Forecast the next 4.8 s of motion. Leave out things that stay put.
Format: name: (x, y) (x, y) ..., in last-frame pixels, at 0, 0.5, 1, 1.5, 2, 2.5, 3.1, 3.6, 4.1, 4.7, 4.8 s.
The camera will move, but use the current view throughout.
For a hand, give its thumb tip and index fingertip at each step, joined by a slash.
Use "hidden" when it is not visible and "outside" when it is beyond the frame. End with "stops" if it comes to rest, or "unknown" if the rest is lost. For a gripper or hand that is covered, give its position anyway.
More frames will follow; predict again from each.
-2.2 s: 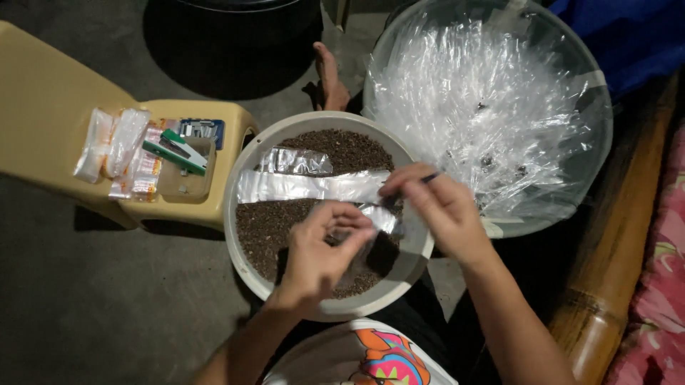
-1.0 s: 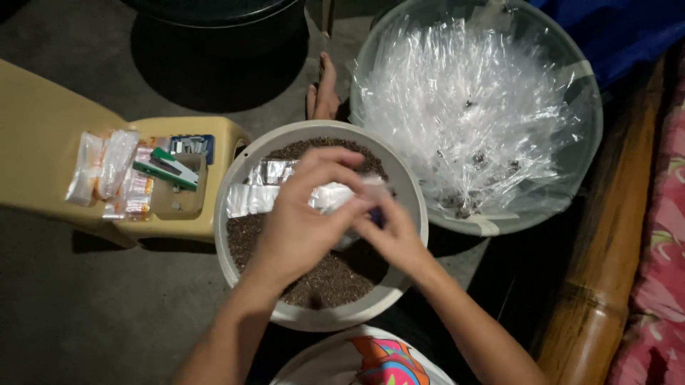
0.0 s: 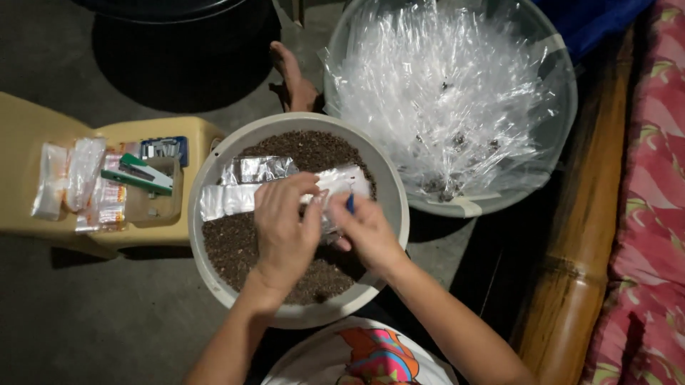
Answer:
small blue plastic spoon: (349, 205) (370, 210) (367, 240) (467, 165) hidden hidden hidden (369, 216) (304, 233) (368, 181) (375, 180)
narrow clear plastic bag: (324, 214) (328, 217) (315, 210) (447, 176) hidden hidden hidden hidden hidden hidden hidden
narrow clear plastic bag: hidden hidden hidden hidden hidden hidden (324, 194) (318, 205) (220, 260) (305, 266) (303, 225)
left hand: (315, 194)/(319, 193) (346, 236)/(336, 213) (291, 156)/(290, 161) (309, 215)/(317, 201) (256, 156)/(261, 140) (331, 171)/(323, 149) (336, 204)/(337, 207) (317, 194)/(320, 187) (225, 231)/(158, 215) (329, 227)/(310, 209) (315, 205)/(287, 184)
right hand: (331, 201)/(333, 208) (343, 212)/(345, 187) (336, 237)/(334, 226) (455, 162)/(457, 162) (412, 161)/(415, 139) (404, 172)/(412, 147) (396, 185)/(395, 172) (373, 193)/(361, 190) (296, 241)/(300, 247) (365, 185)/(366, 203) (309, 260)/(317, 251)

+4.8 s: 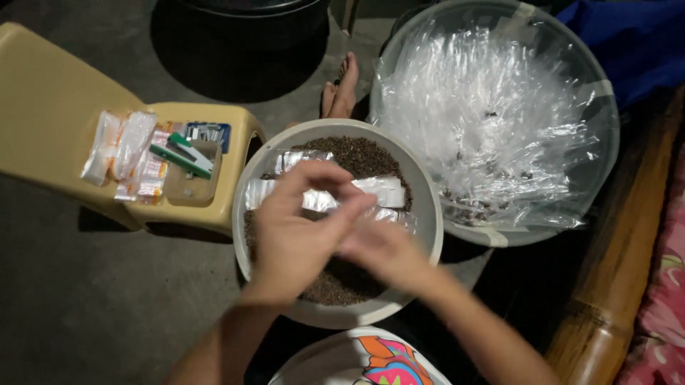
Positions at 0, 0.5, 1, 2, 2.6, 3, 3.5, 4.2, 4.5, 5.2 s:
small blue plastic spoon: (426, 186) (460, 184) (387, 199) hidden (460, 206) (436, 204) (393, 200) (388, 239) (386, 256) hidden
narrow clear plastic bag: (359, 219) (382, 198) (370, 225) (371, 175) (453, 195) hidden hidden hidden hidden hidden
narrow clear plastic bag: hidden hidden hidden (367, 214) (390, 218) (365, 205) (320, 249) (385, 213) (352, 220) (377, 220)
left hand: (373, 201)/(348, 177) (350, 203)/(354, 209) (359, 219)/(380, 216) (322, 115)/(319, 113) (400, 209)/(398, 205) (366, 221)/(354, 209) (365, 266)/(357, 253) (381, 229)/(379, 226) (335, 183)/(343, 180) (377, 238)/(372, 218)
right hand: (346, 256)/(353, 249) (435, 175)/(433, 189) (379, 198)/(382, 203) (407, 223)/(408, 227) (484, 180)/(456, 192) (351, 222)/(351, 233) (390, 193)/(382, 208) (393, 205)/(392, 198) (386, 249)/(364, 246) (381, 219)/(382, 215)

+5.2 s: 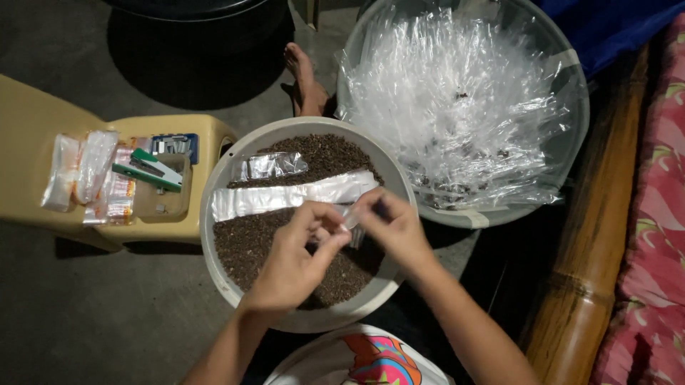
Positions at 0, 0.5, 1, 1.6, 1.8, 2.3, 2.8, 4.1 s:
small blue plastic spoon: hidden hidden (457, 169) (352, 218) (311, 237) (356, 214) hidden hidden
narrow clear plastic bag: (348, 219) (311, 192) (451, 179) hidden hidden hidden hidden hidden
narrow clear plastic bag: hidden hidden (342, 222) (325, 207) (272, 242) (286, 249) (340, 228) (331, 229)
left hand: (348, 238)/(342, 219) (256, 135)/(259, 137) (379, 240)/(378, 242) (347, 217)/(337, 205) (295, 227)/(244, 202) (347, 257)/(329, 226) (384, 231)/(359, 180) (345, 239)/(340, 220)
right hand: (353, 217)/(354, 213) (344, 238)/(344, 243) (445, 169)/(454, 163) (326, 226)/(325, 228) (308, 249)/(318, 257) (362, 205)/(349, 207) (367, 253)/(341, 208) (340, 215)/(346, 193)

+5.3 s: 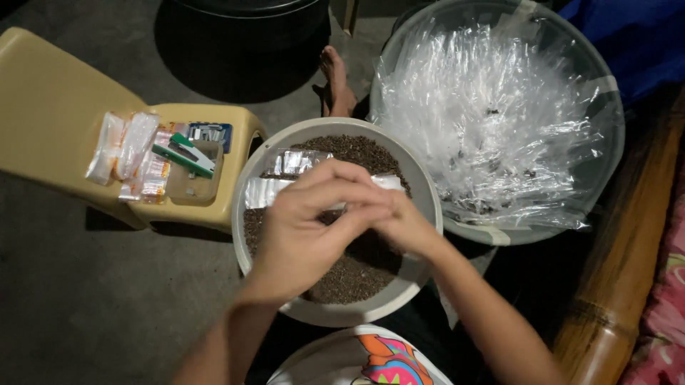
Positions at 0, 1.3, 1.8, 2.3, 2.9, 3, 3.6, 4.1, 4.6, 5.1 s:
small blue plastic spoon: hidden (397, 203) (410, 191) (410, 195) (409, 198) (405, 209) hidden hidden hidden hidden
narrow clear plastic bag: hidden (349, 254) (368, 212) (345, 213) (365, 244) (366, 237) (379, 218) (364, 222) (373, 218) (358, 198)
left hand: (382, 216)/(388, 204) (380, 258)/(362, 246) (385, 195)/(382, 188) (391, 224)/(379, 214) (388, 254)/(370, 234) (403, 248)/(377, 214) (404, 229)/(402, 210) (339, 210)/(358, 195) (369, 233)/(368, 219) (340, 154)/(343, 157)
right hand: (361, 219)/(353, 216) (405, 177)/(397, 192) (403, 196)/(382, 193) (373, 230)/(360, 219) (419, 171)/(407, 186) (409, 198)/(398, 209) (410, 206)/(398, 199) (385, 235)/(379, 227) (382, 212)/(384, 207) (375, 225)/(367, 226)

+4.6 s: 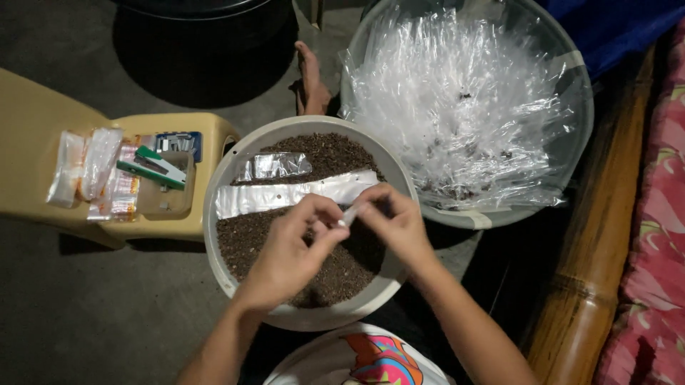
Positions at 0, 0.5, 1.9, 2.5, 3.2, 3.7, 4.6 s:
narrow clear plastic bag: (347, 217) (327, 199) hidden hidden hidden hidden hidden
narrow clear plastic bag: hidden hidden (342, 206) (350, 244) (344, 221) (323, 226) (336, 250)
left hand: (342, 234)/(340, 219) (302, 156)/(306, 159) (348, 217)/(337, 204) (368, 255)/(351, 227) (352, 205)/(352, 183) (345, 193)/(342, 187) (362, 258)/(344, 248)
right hand: (356, 210)/(358, 205) (349, 224)/(342, 226) (344, 213)/(333, 208) (382, 188)/(375, 200) (349, 221)/(342, 207) (391, 187)/(365, 197) (378, 172)/(368, 192)

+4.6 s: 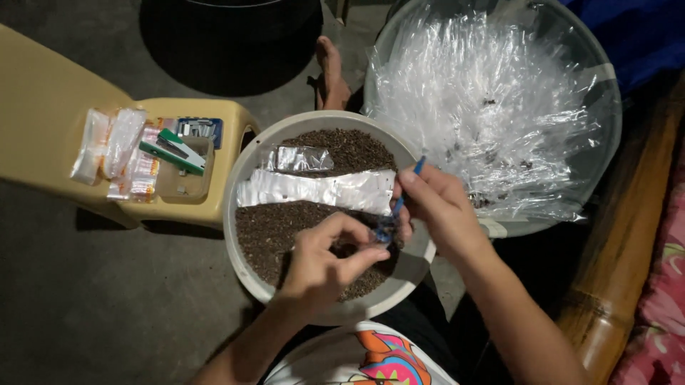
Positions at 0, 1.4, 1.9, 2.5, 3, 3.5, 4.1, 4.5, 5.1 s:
small blue plastic spoon: (400, 201) (442, 188) (407, 208) (378, 224) (456, 185) (471, 180) (412, 186) (370, 222) (389, 255)
narrow clear plastic bag: (359, 246) (372, 173) hidden hidden hidden hidden hidden hidden hidden
narrow clear plastic bag: hidden hidden hidden (365, 173) (337, 224) (352, 223) (380, 184) (382, 201) (355, 217)
left hand: (385, 257)/(367, 245) (353, 165)/(359, 163) (388, 233)/(372, 170) (369, 199)/(365, 178) (390, 232)/(388, 219) (397, 234)/(396, 208) (376, 207)/(375, 180) (382, 206)/(380, 195) (342, 175)/(351, 170)
right hand: (407, 172)/(394, 191) (419, 183)/(413, 178) (394, 206)/(394, 200) (376, 216)/(375, 228) (475, 155)/(451, 172) (472, 178)/(454, 181) (385, 203)/(384, 195) (353, 239)/(358, 224) (387, 248)/(365, 246)

